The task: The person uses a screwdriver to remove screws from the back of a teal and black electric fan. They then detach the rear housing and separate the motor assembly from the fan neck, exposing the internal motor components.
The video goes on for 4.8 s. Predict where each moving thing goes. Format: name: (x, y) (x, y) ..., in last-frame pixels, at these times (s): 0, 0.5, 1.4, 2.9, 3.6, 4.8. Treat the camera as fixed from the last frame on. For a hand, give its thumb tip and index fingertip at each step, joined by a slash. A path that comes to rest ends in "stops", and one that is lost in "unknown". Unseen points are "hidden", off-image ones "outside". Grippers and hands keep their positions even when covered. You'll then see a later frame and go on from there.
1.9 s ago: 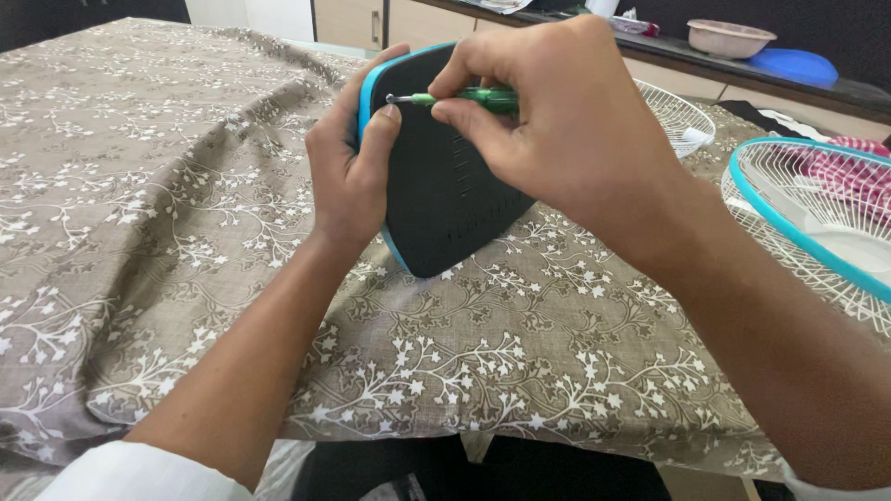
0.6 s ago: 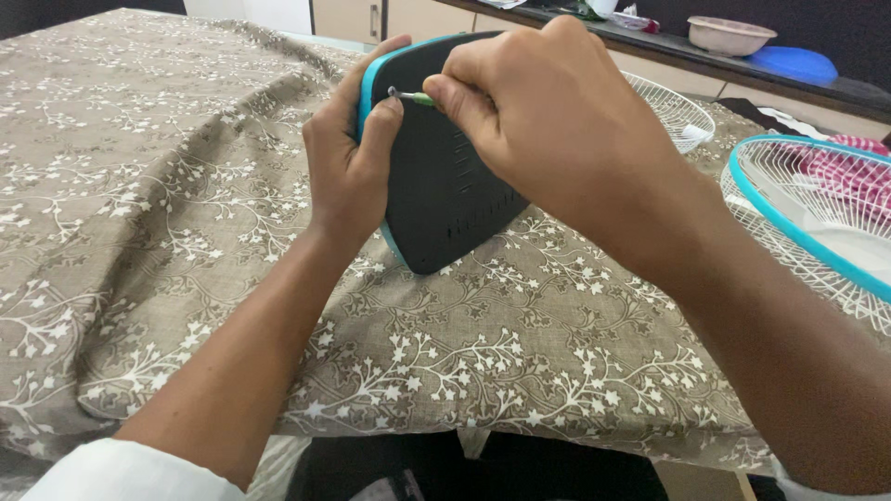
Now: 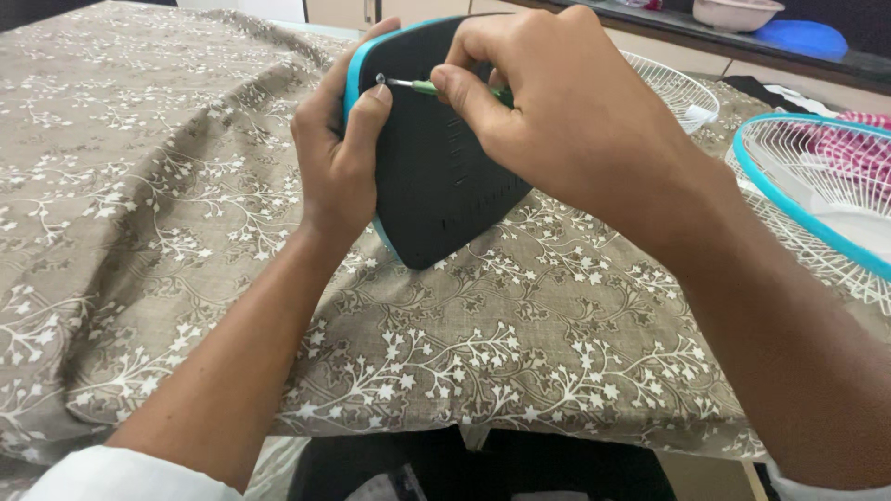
green screwdriver: (434, 89) (465, 92) (462, 97) (463, 92) (448, 91) (412, 94)
right hand: (441, 81)/(457, 88) (434, 100)/(447, 80) (441, 107)/(447, 83) (449, 104)/(448, 72) (423, 101)/(440, 83) (429, 95)/(439, 123)

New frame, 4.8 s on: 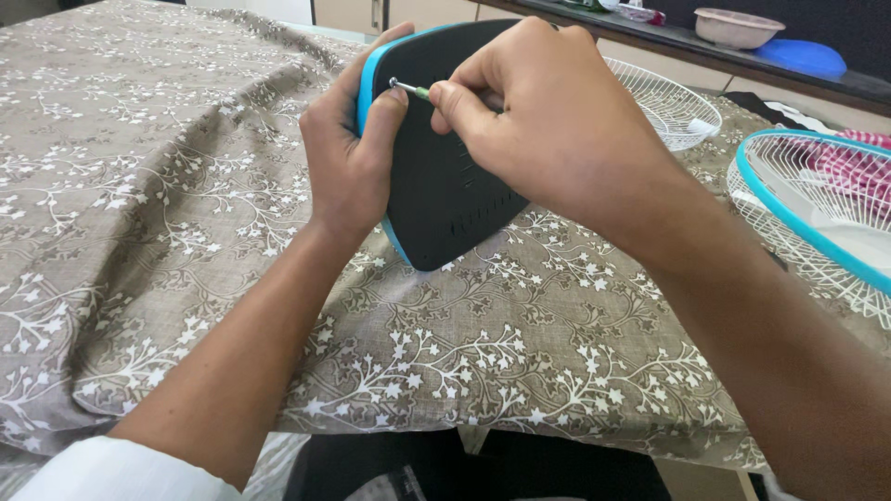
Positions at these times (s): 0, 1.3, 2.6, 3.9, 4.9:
teal and black fan base: (440, 153) (465, 141) stops
green screwdriver: (425, 93) (671, 183) (610, 29) (607, 29) (601, 28)
left hand: (396, 95)/(405, 27) (397, 101)/(408, 41) (410, 104)/(427, 89) (425, 122)/(427, 74) (426, 122)/(429, 70)
right hand: (442, 95)/(450, 123) (644, 223)/(659, 223) (565, 48)/(563, 47) (560, 40)/(565, 44) (598, 55)/(623, 37)

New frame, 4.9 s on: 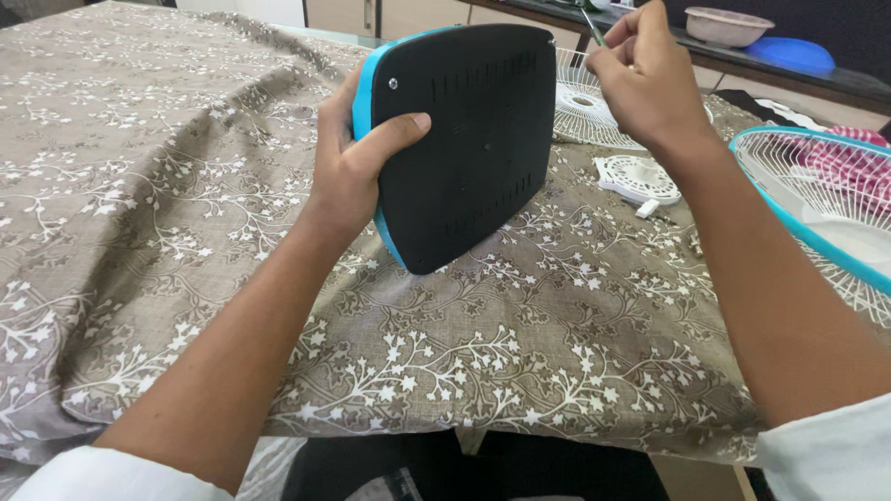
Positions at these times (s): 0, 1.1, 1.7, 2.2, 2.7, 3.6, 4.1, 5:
green screwdriver: (593, 28) (612, 59) (609, 55) (594, 46) (608, 50) (615, 35) (596, 36) (600, 26)
left hand: (418, 123)/(421, 71) (415, 120)/(427, 84) (414, 121)/(425, 87) (408, 129)/(423, 98) (407, 130)/(419, 106) stops
right hand: (591, 54)/(615, 36) (610, 62)/(601, 45) (610, 59)/(600, 41) (601, 50)/(600, 45) (590, 74)/(612, 49) (614, 58)/(640, 35) (606, 32)/(616, 35) (602, 34)/(629, 22)

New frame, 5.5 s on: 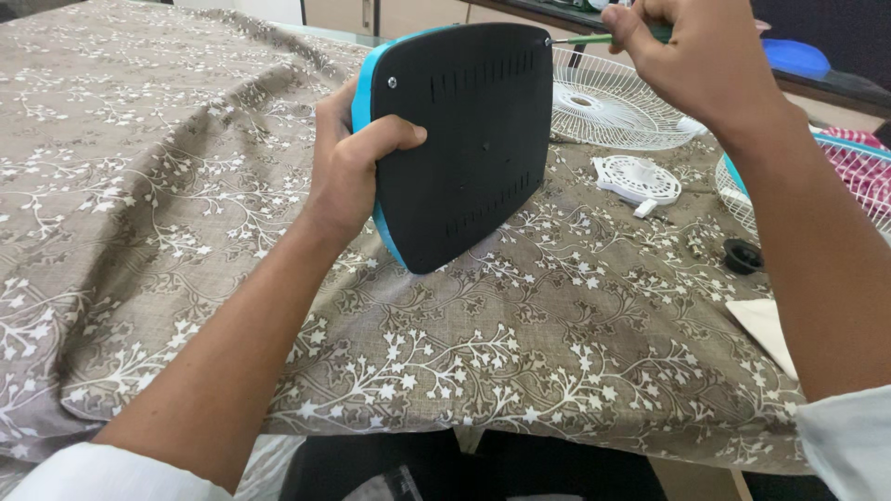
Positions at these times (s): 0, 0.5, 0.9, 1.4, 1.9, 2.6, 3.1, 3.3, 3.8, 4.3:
green screwdriver: (607, 38) (600, 48) (594, 51) (599, 48) (593, 43) (577, 42) (582, 48) (582, 48) (606, 43) (601, 48)
right hand: (616, 22)/(623, 43) (595, 40)/(611, 50) (601, 39)/(608, 62) (592, 41)/(612, 48) (603, 24)/(605, 42) (598, 47)/(611, 46) (592, 30)/(598, 58) (587, 28)/(594, 56) (586, 69)/(604, 52) (578, 67)/(583, 47)

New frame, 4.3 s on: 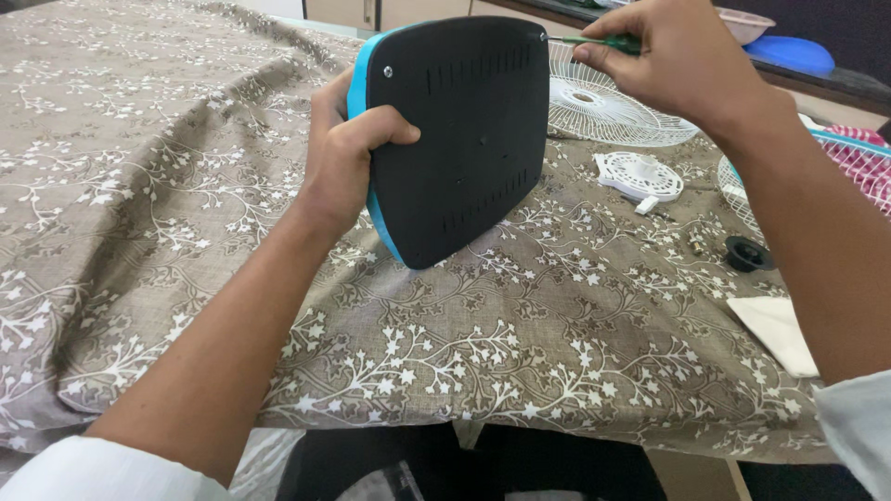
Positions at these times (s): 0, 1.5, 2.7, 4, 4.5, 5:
green screwdriver: (604, 42) (657, 198) (590, 161) (567, 176) (570, 177) (587, 201)
right hand: (581, 61)/(586, 41) (630, 237)/(628, 228) (548, 191)/(551, 174) (540, 188)/(544, 186) (542, 187)/(547, 179) (573, 213)/(584, 202)

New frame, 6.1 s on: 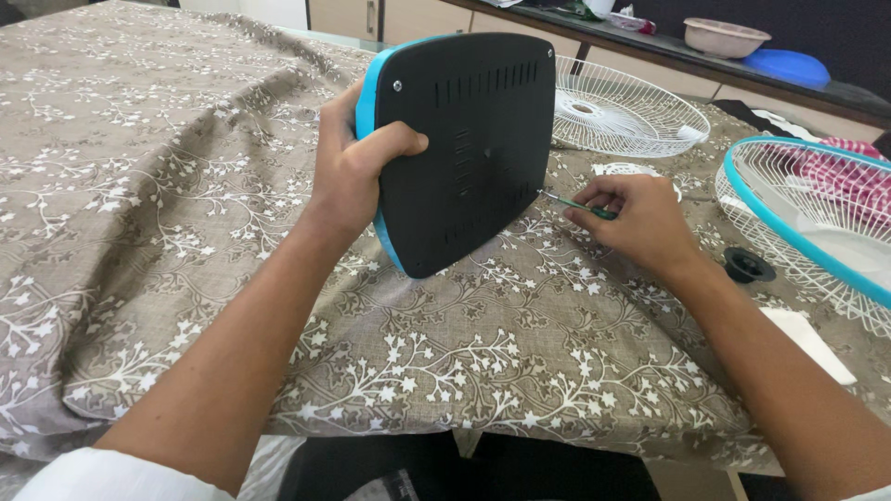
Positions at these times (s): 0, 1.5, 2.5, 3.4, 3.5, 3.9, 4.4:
right hand: (569, 218)/(577, 203) (575, 227)/(584, 207) (585, 220)/(601, 202) (586, 195)/(589, 209) (585, 194)/(589, 213) (573, 209)/(601, 197) (575, 191)/(589, 205)

